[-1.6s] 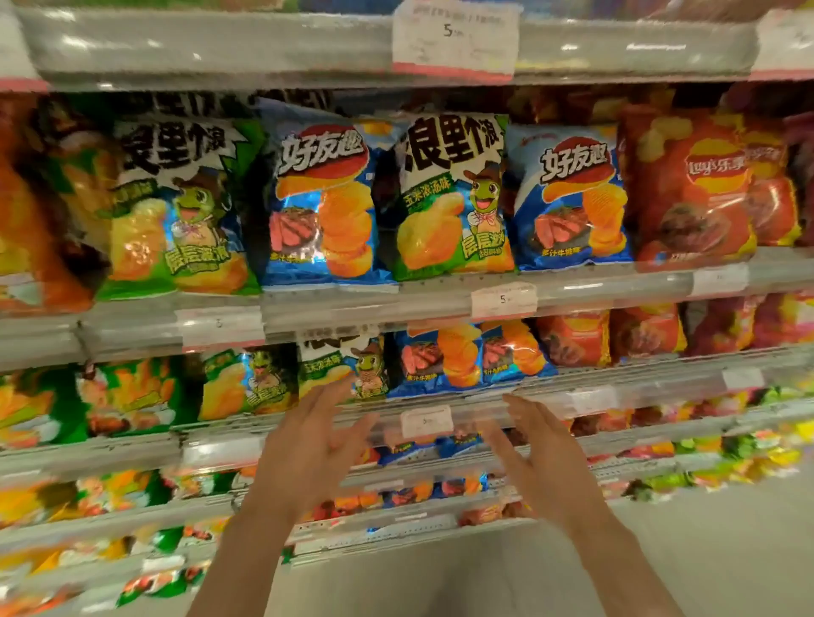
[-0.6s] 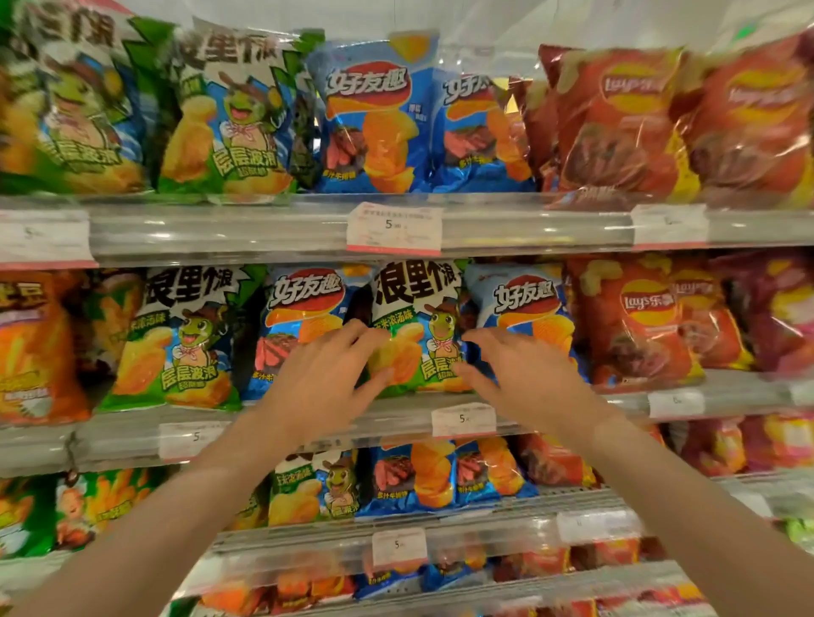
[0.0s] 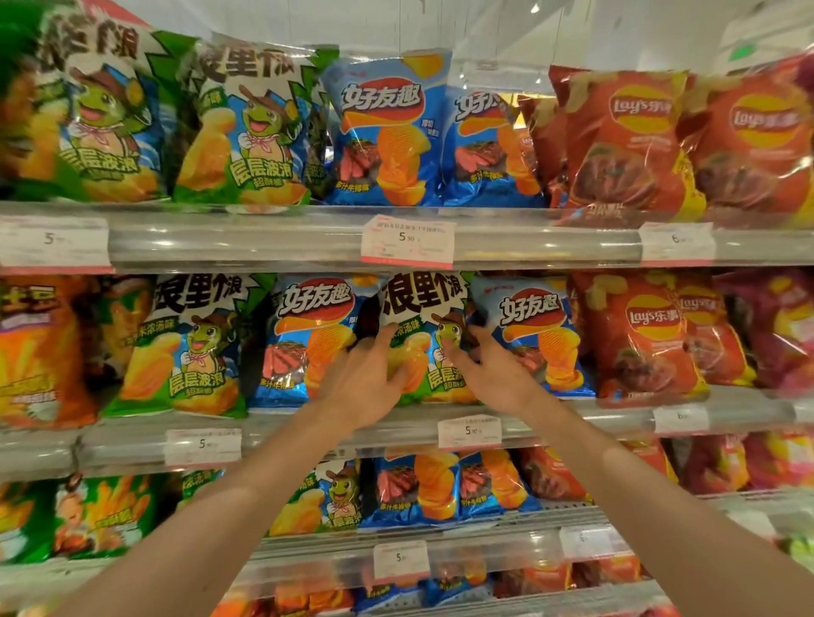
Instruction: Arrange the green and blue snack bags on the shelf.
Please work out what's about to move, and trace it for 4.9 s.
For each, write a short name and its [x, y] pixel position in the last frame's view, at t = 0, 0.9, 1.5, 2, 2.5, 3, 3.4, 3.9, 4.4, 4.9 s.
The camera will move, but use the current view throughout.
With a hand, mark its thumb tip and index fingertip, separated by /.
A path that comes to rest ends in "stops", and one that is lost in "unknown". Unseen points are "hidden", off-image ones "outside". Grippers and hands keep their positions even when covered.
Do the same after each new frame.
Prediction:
green and white frog corn snack bag: [427, 337] [483, 350] [304, 365] [219, 368] [246, 365] [320, 338] [315, 343] [319, 345] [320, 341] [325, 341]
blue steak chip bag: [309, 340] [309, 340] [309, 340] [309, 340] [365, 328] [460, 342] [429, 339] [434, 338] stops
left hand: [408, 362]/[393, 319] [464, 335]/[428, 296] [266, 357]/[239, 311] [179, 362]/[147, 318] [205, 359]/[174, 317] [287, 317]/[262, 281] [282, 332]/[267, 301] [300, 342]/[282, 306] [348, 350]/[326, 305] [326, 359]/[307, 318]
right hand: [444, 341]/[456, 332] [525, 353]/[524, 335] [327, 356]/[328, 357] [325, 330]/[355, 321] [380, 310]/[384, 313] [484, 322]/[494, 330] [452, 333]/[454, 335] [421, 341]/[451, 297] [406, 352]/[429, 307] [401, 358]/[435, 309]

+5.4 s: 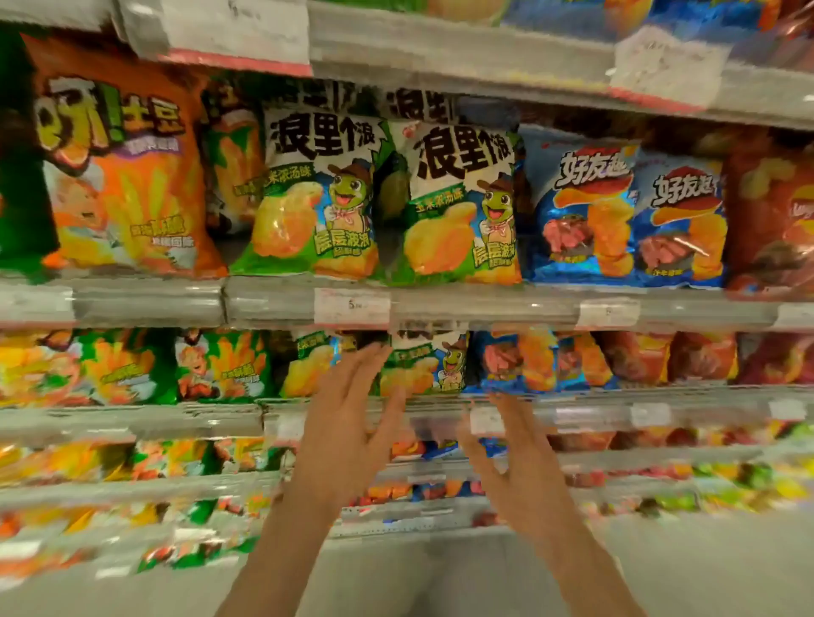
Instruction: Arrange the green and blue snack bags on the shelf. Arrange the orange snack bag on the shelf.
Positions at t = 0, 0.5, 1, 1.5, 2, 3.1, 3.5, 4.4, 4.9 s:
orange potato stick bag: [125, 163] [125, 163] [125, 163] [125, 163] [125, 163] [115, 176] [109, 208] outside outside
left hand: [398, 392]/[385, 347] [355, 480]/[356, 435] [237, 467]/[236, 417] outside outside [23, 127]/[12, 48] [9, 188]/outside outside outside
right hand: [466, 434]/[485, 389] [451, 500]/[466, 454] [339, 493]/[358, 453] [88, 440]/[144, 395] [42, 248]/[88, 191] [70, 149]/[138, 78] [49, 207]/[155, 111] outside outside

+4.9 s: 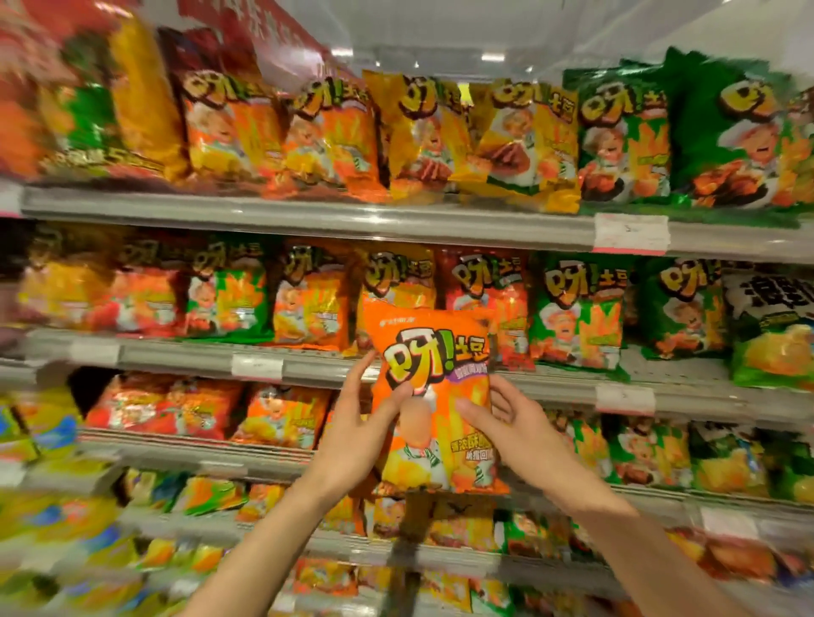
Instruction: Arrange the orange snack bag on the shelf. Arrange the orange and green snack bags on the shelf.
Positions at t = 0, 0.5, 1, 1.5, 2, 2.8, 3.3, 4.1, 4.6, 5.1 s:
orange potato stick bag: [435, 398] [298, 336] [238, 322] [174, 307] [142, 314] [223, 294] [257, 295] [238, 291] stops
green potato stick bag: [226, 290] [226, 290] [226, 290] [226, 290] [210, 285] [261, 298] [275, 300] [266, 304] [249, 339] [339, 389]
left hand: [410, 385]/[380, 346] [261, 322]/[239, 297] [178, 305]/[177, 281] [104, 292]/[105, 273] [60, 292]/[71, 277] [151, 268]/[152, 256] [195, 269]/[195, 265] [199, 292]/[201, 270] [224, 350]/[231, 320] [313, 395]/[312, 359]
right hand: [459, 402]/[461, 373] [308, 331]/[325, 310] [219, 319]/[242, 304] [208, 287]/[261, 277] [203, 283]/[253, 272] [259, 297]/[307, 278] [275, 298]/[324, 281] [272, 309]/[309, 291] [257, 366]/[276, 349] [351, 418]/[380, 397]

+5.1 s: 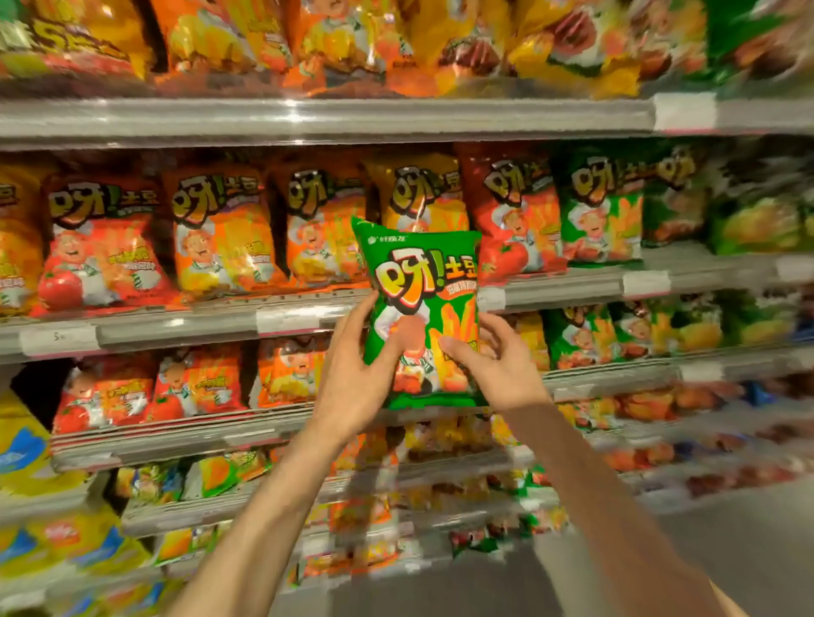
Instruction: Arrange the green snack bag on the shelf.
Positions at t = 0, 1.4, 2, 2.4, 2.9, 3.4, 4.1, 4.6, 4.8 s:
green potato stick bag: [424, 315] [750, 208] [713, 203] [715, 203] [708, 203] [698, 206] stops
left hand: [409, 325]/[385, 290] [764, 204]/[721, 185] [734, 199]/[683, 179] [751, 208]/[685, 182] [722, 198]/[666, 188] [698, 176]/[642, 177] [693, 224]/[670, 196] [721, 349]/[686, 323] [710, 386]/[666, 368]
right hand: [443, 343]/[459, 318] [774, 221]/[772, 208] [754, 202]/[746, 190] [745, 225]/[757, 191] [752, 210]/[752, 174] [727, 212]/[740, 170] [738, 220]/[750, 190] [782, 353]/[747, 341] [766, 392]/[734, 379]

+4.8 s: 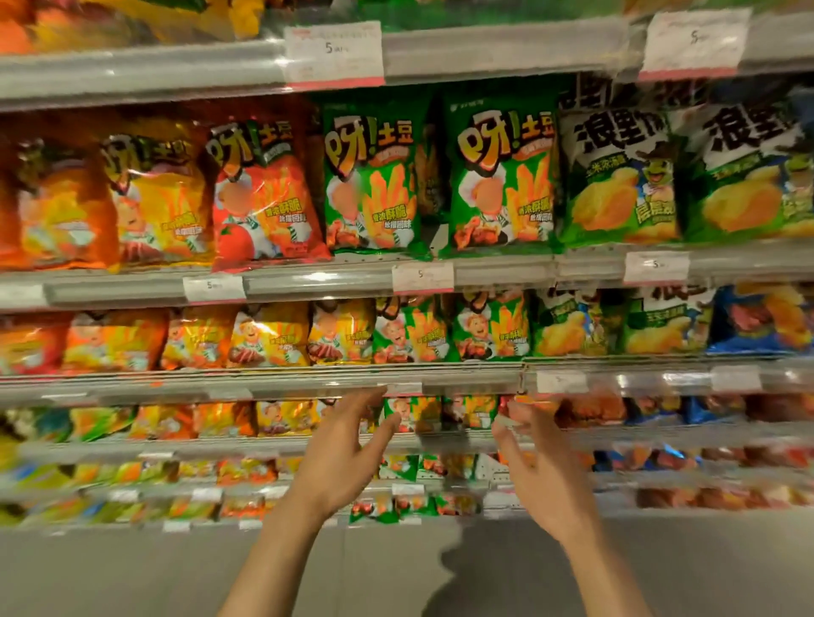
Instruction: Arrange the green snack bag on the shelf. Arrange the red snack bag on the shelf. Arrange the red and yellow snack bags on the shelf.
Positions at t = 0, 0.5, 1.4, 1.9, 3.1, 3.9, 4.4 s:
red tomato potato stick bag: [262, 188] [262, 188] [259, 195] [255, 197] outside outside outside
left hand: [400, 414]/[390, 384] [231, 329]/[238, 306] [221, 193]/[211, 159] [195, 170]/[199, 151] outside outside outside
right hand: [498, 427]/[508, 403] [346, 350]/[372, 329] [266, 198]/[307, 153] [262, 174]/[285, 169] outside outside outside

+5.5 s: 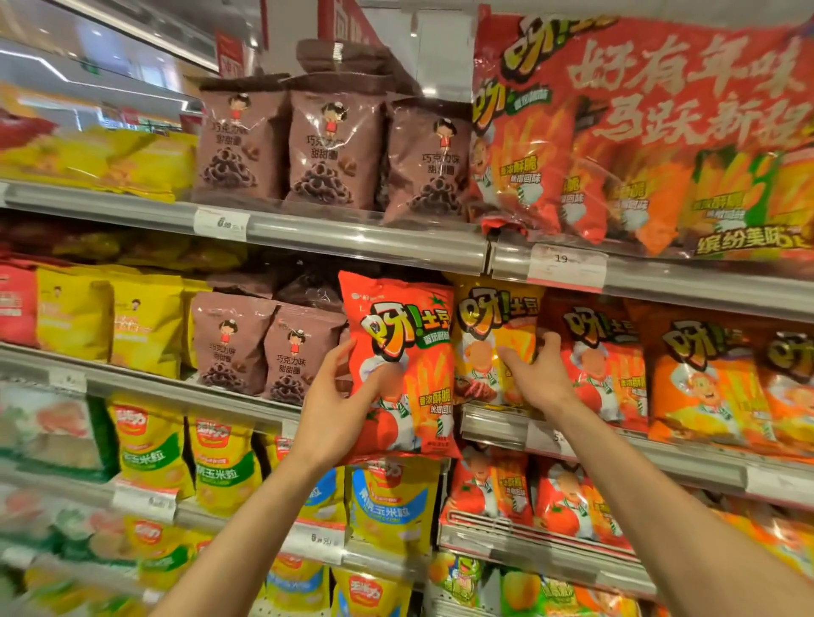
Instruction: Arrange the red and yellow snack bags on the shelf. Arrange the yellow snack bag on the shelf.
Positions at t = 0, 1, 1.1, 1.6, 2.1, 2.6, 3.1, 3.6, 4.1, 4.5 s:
red tomato potato stick bag: [401, 366] [460, 380] [475, 370] [497, 344] [502, 344] [499, 341] [503, 345] [491, 339] stops
yellow potato stick bag: [496, 343] [582, 371] [609, 375] [639, 395] [640, 393] [640, 394] [632, 386] [567, 404] [607, 513] outside
left hand: [390, 369]/[361, 338] [444, 381]/[422, 347] [463, 371]/[438, 342] [477, 327]/[463, 313] [525, 367]/[489, 313] [525, 386]/[499, 326] [515, 383]/[504, 339] [556, 395]/[528, 366] [580, 512]/[566, 474] outside
right hand: [499, 346]/[533, 335] [606, 357]/[628, 348] [640, 367]/[668, 360] [678, 388]/[711, 381] [681, 387]/[710, 380] [679, 386]/[710, 379] [673, 379]/[702, 371] [600, 397]/[622, 384] [656, 516]/[655, 514] outside

